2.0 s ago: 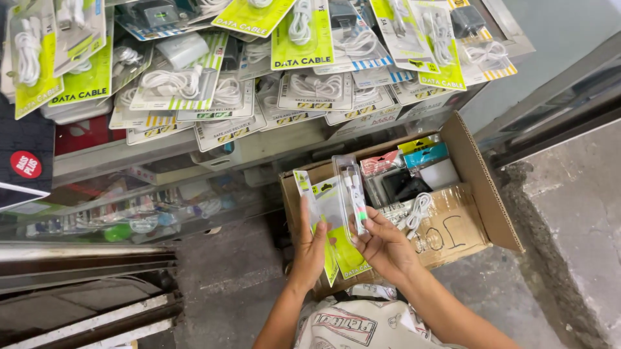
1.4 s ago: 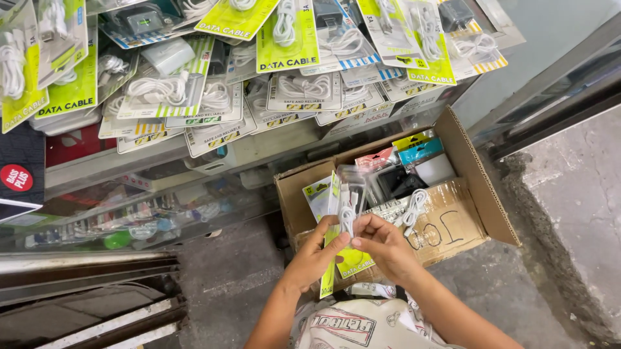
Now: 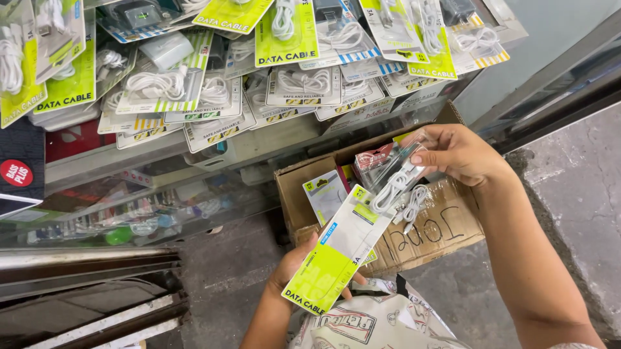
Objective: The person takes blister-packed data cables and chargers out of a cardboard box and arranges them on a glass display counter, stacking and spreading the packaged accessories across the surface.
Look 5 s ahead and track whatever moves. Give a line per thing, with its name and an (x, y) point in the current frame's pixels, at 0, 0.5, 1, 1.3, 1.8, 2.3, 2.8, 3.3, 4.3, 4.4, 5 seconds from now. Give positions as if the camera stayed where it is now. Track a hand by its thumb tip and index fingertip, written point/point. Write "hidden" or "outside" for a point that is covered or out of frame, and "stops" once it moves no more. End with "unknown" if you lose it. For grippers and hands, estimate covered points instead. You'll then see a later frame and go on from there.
green data cable package with blue label: (337, 250) (333, 247) (333, 248) (333, 243) (333, 241) (278, 204) (188, 191) (70, 70) (39, 30) (45, 30) (27, 121)
white cable in clear plastic tray: (398, 184) (369, 200) (354, 219) (345, 238) (342, 246) (275, 210) (181, 194) (54, 59) (33, 30) (37, 27) (34, 124)
left hand: (312, 232)/(352, 226) (311, 229)/(348, 225) (312, 229)/(351, 229) (314, 224)/(353, 224) (312, 224)/(345, 217) (220, 237)/(240, 214) (103, 201)/(121, 189) (65, 143)/(72, 96) (78, 108)/(48, 80) (76, 107)/(55, 79) outside
right hand: (415, 160)/(404, 145) (384, 179)/(373, 166) (362, 201)/(353, 191) (348, 215)/(342, 187) (348, 217)/(350, 177) (333, 167)/(326, 161) (246, 169)/(242, 166) (146, 95)/(144, 89) (110, 95)/(114, 85) (106, 96)/(113, 86) (138, 171)/(128, 149)

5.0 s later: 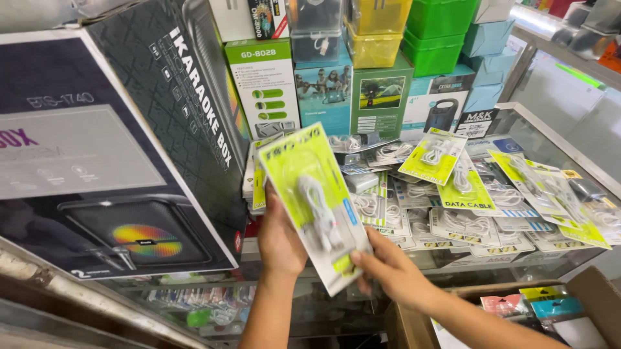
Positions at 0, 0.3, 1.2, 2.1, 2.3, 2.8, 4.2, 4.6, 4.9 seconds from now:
green data cable package with blue label: (315, 208) (327, 235) (407, 278) (469, 319) (468, 320) (475, 320) (482, 321) (481, 325) (494, 340)
white cable in clear plastic tray: (318, 211) (329, 242) (431, 296) outside outside outside outside (516, 346) (507, 334)
left hand: (282, 200)/(284, 164) (287, 198)/(291, 151) (379, 259)/(375, 234) (407, 277)/(412, 259) (406, 276)/(411, 259) (414, 277)/(417, 256) (426, 281)/(431, 264) (431, 292)/(434, 274) (453, 306)/(454, 288)
right hand: (354, 254)/(342, 237) (368, 286)/(355, 268) (434, 335)/(438, 288) outside outside outside outside outside/(516, 347) outside/(506, 331)

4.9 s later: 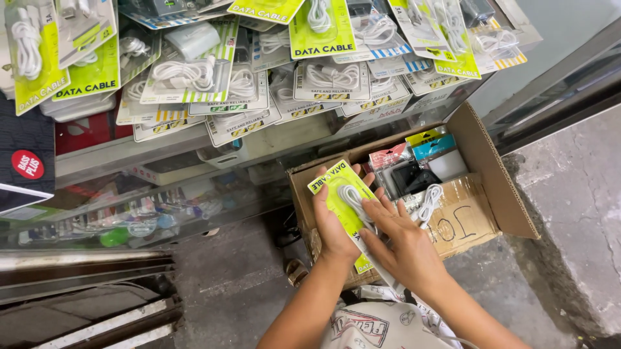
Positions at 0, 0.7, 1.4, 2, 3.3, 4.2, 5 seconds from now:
green data cable package with blue label: (351, 211) (338, 204) (329, 158) (217, 107) outside hidden hidden
white cable in clear plastic tray: (357, 207) (330, 193) (315, 154) (200, 109) outside hidden hidden
coiled white cable: (429, 204) (429, 204) (429, 204) (429, 204) (429, 204) (429, 204) (450, 203)
left hand: (322, 185)/(329, 164) (281, 168)/(290, 144) (237, 155)/(246, 140) (115, 149)/(124, 139) (96, 39)/(103, 27) (366, 220)/(366, 217) (419, 224)/(413, 216)
right hand: (365, 236)/(365, 201) (377, 242)/(372, 222) (387, 176)/(385, 154) (309, 76)/(297, 74) (233, 96)/(221, 103) (451, 201)/(447, 193) (451, 204)/(456, 178)

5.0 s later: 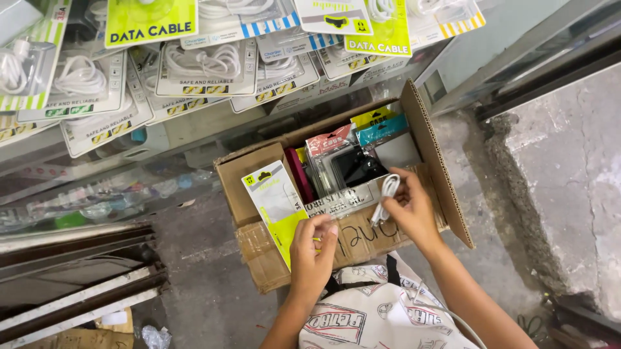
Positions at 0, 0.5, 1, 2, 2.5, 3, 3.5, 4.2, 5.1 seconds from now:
green and white data cable package: (279, 208) (279, 208) (279, 208) (279, 208) (279, 208) (279, 208) (279, 208) (268, 201) (243, 250)
coiled white cable: (386, 197) (377, 198) (351, 179) (322, 180) (305, 207) (288, 205) (312, 188) (331, 171) (321, 176)
clear plastic blister tray: (342, 204) (342, 204) (342, 194) (306, 179) (293, 214) (273, 212) (294, 196) (311, 177) (309, 180)
left hand: (337, 230)/(333, 220) (335, 208)/(320, 194) (347, 224)/(342, 201) (314, 229)/(315, 208) (284, 211)/(287, 199) (264, 206)/(270, 201) (265, 220)/(251, 208) (249, 204)/(253, 201) (217, 223)/(264, 215)
right hand: (384, 200)/(393, 171) (383, 192)/(376, 176) (351, 193)/(363, 168) (313, 208)/(320, 178) (303, 237)/(301, 206) (296, 263)/(277, 234) (324, 233)/(303, 213) (333, 210)/(331, 185) (331, 182)/(324, 170)

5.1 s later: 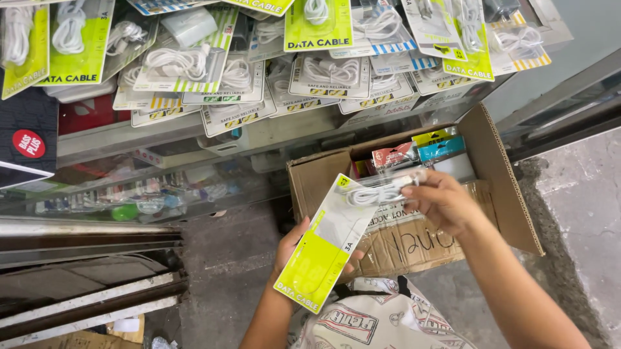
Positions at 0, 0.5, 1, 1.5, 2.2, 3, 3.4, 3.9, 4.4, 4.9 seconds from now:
green and white data cable package: (325, 244) (326, 253) (325, 252) (329, 250) (288, 219) (270, 289) (301, 303) (228, 290) (39, 251) (20, 209)
coiled white cable: (380, 192) (394, 189) (380, 198) (358, 219) (321, 208) (302, 277) (315, 266) (255, 251) (159, 227) (154, 214)
clear plastic blister tray: (384, 188) (397, 183) (384, 193) (362, 214) (321, 204) hidden hidden hidden hidden hidden
left hand: (304, 217)/(344, 215) (312, 223)/(348, 221) (314, 222)/(348, 219) (320, 220)/(353, 217) (299, 199)/(329, 190) (284, 244)/(325, 242) (253, 251)/(318, 252) (266, 265)/(269, 225) (164, 257)/(193, 213) (144, 239)/(171, 205)
right hand: (408, 190)/(400, 180) (418, 178)/(409, 155) (400, 185)/(391, 164) (377, 203)/(363, 183) (334, 198)/(331, 168) (351, 223)/(347, 207) (369, 220)/(364, 223) (325, 254)/(323, 245) (245, 221)/(239, 218) (203, 184)/(202, 182)

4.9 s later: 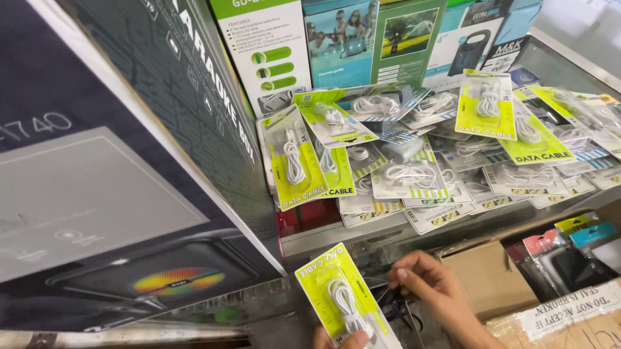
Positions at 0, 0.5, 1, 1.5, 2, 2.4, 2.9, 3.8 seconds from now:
green data cable package with blue label: (335, 121) (335, 121) (335, 121) (329, 126) (368, 200) (370, 229) (383, 259) (395, 272)
white cable in clear plastic tray: (334, 118) (334, 118) (334, 118) (331, 121) (367, 186) hidden hidden hidden
green and white data cable package: (347, 302) (344, 284) (335, 261) (327, 263) (327, 248) (339, 251) (346, 257) (355, 261)
coiled white cable: (348, 307) (346, 292) (338, 268) (329, 270) (324, 254) (336, 251) (342, 255) (353, 265)
green blister-packed cable: hidden hidden (331, 99) (331, 99) (331, 99) (331, 99) (325, 110) (336, 134)
left hand: (355, 334)/(353, 297) (342, 311)/(360, 276) (337, 285)/(336, 260) (326, 285)/(329, 263) (309, 261)/(337, 228) (320, 255)/(339, 237) (326, 276)/(339, 244) (310, 271)/(331, 255)
right hand: (403, 273)/(397, 271) (393, 252)/(386, 246) (402, 204)/(399, 182) (357, 160)/(333, 138) (415, 239)/(389, 217) (433, 303)/(412, 289) (349, 120)/(342, 107) (364, 133)/(356, 127)

